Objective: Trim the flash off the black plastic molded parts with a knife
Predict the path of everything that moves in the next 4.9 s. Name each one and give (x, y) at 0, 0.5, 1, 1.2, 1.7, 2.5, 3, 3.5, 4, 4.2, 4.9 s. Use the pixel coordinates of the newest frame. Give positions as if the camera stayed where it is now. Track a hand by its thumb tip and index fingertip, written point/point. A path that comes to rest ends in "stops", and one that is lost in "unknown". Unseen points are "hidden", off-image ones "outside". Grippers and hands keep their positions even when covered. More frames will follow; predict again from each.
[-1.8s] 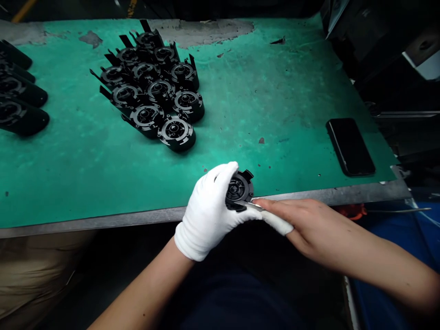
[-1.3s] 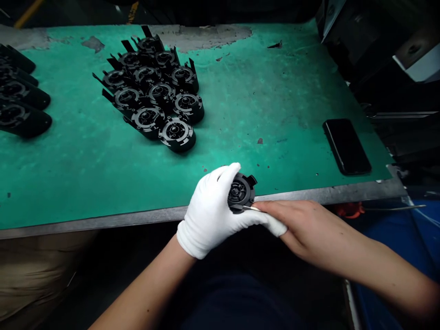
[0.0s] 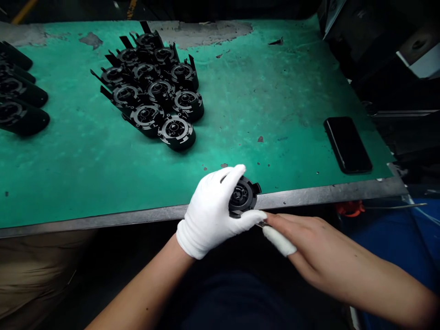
black round molded plastic part: (242, 196) (239, 190) (236, 189) (236, 188) (234, 183) (235, 182) (238, 183) (239, 182) (239, 182) (237, 183) (213, 177)
slim metal utility knife: (262, 223) (257, 205) (270, 195) (276, 178) (286, 142) (287, 141) (294, 132) (246, 216) (212, 243) (236, 229) (280, 219)
left hand: (268, 222)/(246, 167) (266, 233)/(238, 162) (264, 217)/(233, 161) (262, 215)/(232, 161) (256, 209)/(215, 153) (261, 222)/(213, 150) (261, 208)/(224, 150) (259, 202)/(227, 151) (261, 206)/(226, 150) (255, 207)/(222, 151) (200, 174)/(185, 145)
right hand: (290, 241)/(253, 217) (285, 225)/(256, 200) (283, 212)/(262, 191) (280, 191)/(265, 172) (276, 148)/(274, 140) (277, 151)/(275, 143) (288, 144)/(282, 135) (254, 222)/(233, 238) (210, 274)/(212, 279) (246, 234)/(232, 260) (280, 222)/(270, 236)

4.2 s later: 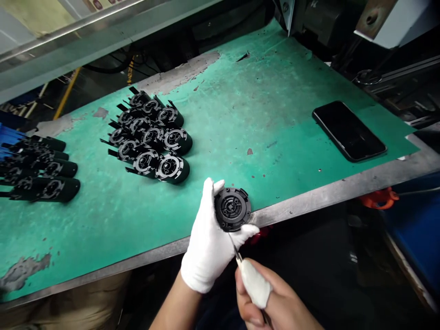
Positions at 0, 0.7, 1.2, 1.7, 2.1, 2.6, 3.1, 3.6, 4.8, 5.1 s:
black round molded plastic part: (232, 208) (208, 207) (207, 208) (207, 207) (207, 211) (208, 212) (205, 216) (204, 215) (209, 215) (211, 214)
slim metal utility knife: (239, 258) (285, 237) (231, 240) (230, 237) (211, 259) (274, 226) (260, 215) (233, 202) (229, 205) (228, 201)
left hand: (256, 228)/(209, 182) (195, 208)/(176, 185) (227, 218)/(189, 185) (225, 216)/(191, 186) (229, 217)/(191, 186) (225, 222)/(191, 192) (216, 223)/(189, 188) (214, 224)/(194, 189) (222, 218)/(193, 191) (221, 217)/(194, 192)
right hand: (245, 265)/(242, 293) (284, 241)/(279, 258) (235, 268)/(226, 262) (242, 270)/(227, 250) (210, 276)/(210, 290) (274, 226)/(268, 256) (265, 224)/(254, 218) (253, 203)/(236, 200) (246, 211)/(233, 202) (245, 205)/(234, 198)

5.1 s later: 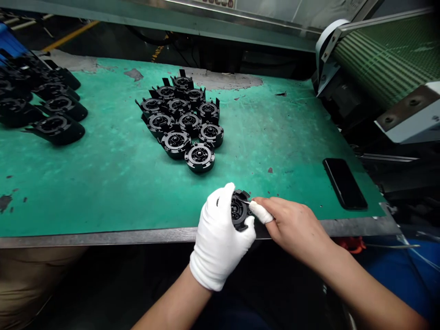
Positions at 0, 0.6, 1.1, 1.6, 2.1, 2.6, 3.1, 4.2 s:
black round molded plastic part: (238, 209) (234, 209) (237, 208) (234, 208) (234, 206) (233, 208) (240, 212) (238, 226)
slim metal utility knife: (248, 204) (253, 218) (249, 215) (255, 216) (275, 239) (257, 244) (256, 243) (250, 238)
left hand: (243, 215)/(230, 184) (238, 220)/(239, 181) (236, 222)/(245, 183) (235, 224)/(245, 183) (231, 220)/(239, 179) (229, 219)/(234, 184) (238, 223)/(238, 189) (250, 237)/(228, 202)
right hand: (266, 211)/(253, 202) (280, 228)/(253, 219) (279, 223)/(252, 220) (269, 219)/(266, 229) (276, 249)/(266, 250) (263, 252)/(251, 256) (267, 249)/(248, 251) (254, 250)/(245, 254)

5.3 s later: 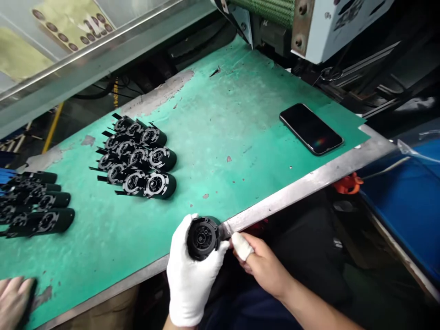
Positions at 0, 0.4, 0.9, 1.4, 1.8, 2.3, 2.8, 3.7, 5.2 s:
black round molded plastic part: (204, 237) (202, 241) (201, 242) (201, 242) (201, 241) (191, 228) (192, 214) (209, 249) (216, 273)
slim metal utility knife: (230, 231) (224, 233) (226, 203) (228, 228) (224, 197) (213, 209) (248, 228) (223, 240) (225, 242)
left hand: (219, 240)/(191, 218) (221, 252)/(197, 217) (219, 253)/(195, 219) (219, 253)/(195, 220) (219, 251)/(196, 218) (200, 242)/(167, 207) (207, 227)/(185, 186) (219, 251)/(209, 233) (222, 276)/(212, 275)
right hand: (236, 237)/(233, 256) (248, 238)/(225, 228) (242, 203)/(229, 197) (251, 225)/(229, 224) (236, 199)/(230, 197) (202, 223)/(194, 214) (248, 232)/(238, 232) (231, 243)/(234, 268) (229, 244)/(233, 262)

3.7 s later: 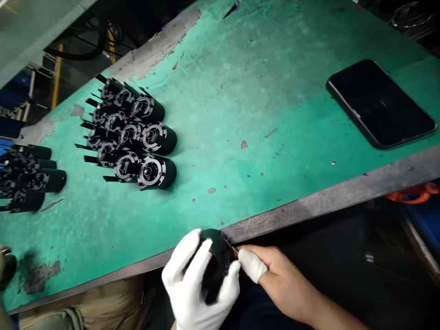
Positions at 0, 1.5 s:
black round molded plastic part: (214, 261) (220, 269)
left hand: (225, 259)/(215, 243) (226, 273)/(216, 272)
right hand: (242, 254)/(244, 282) (238, 252)/(242, 272)

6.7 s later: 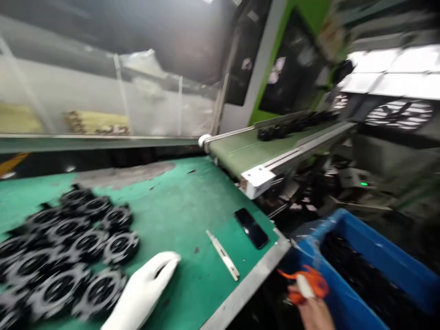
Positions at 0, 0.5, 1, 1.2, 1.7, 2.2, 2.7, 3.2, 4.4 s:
orange air blow gun: hidden hidden outside (93, 284) (66, 238) (111, 205) (80, 193) (90, 205) (2, 282)
left hand: (174, 261)/(175, 261) (173, 266)/(178, 259) outside/(12, 322) outside outside (36, 197)/(40, 197) (49, 202)/(59, 204) (25, 210)/(40, 212) outside

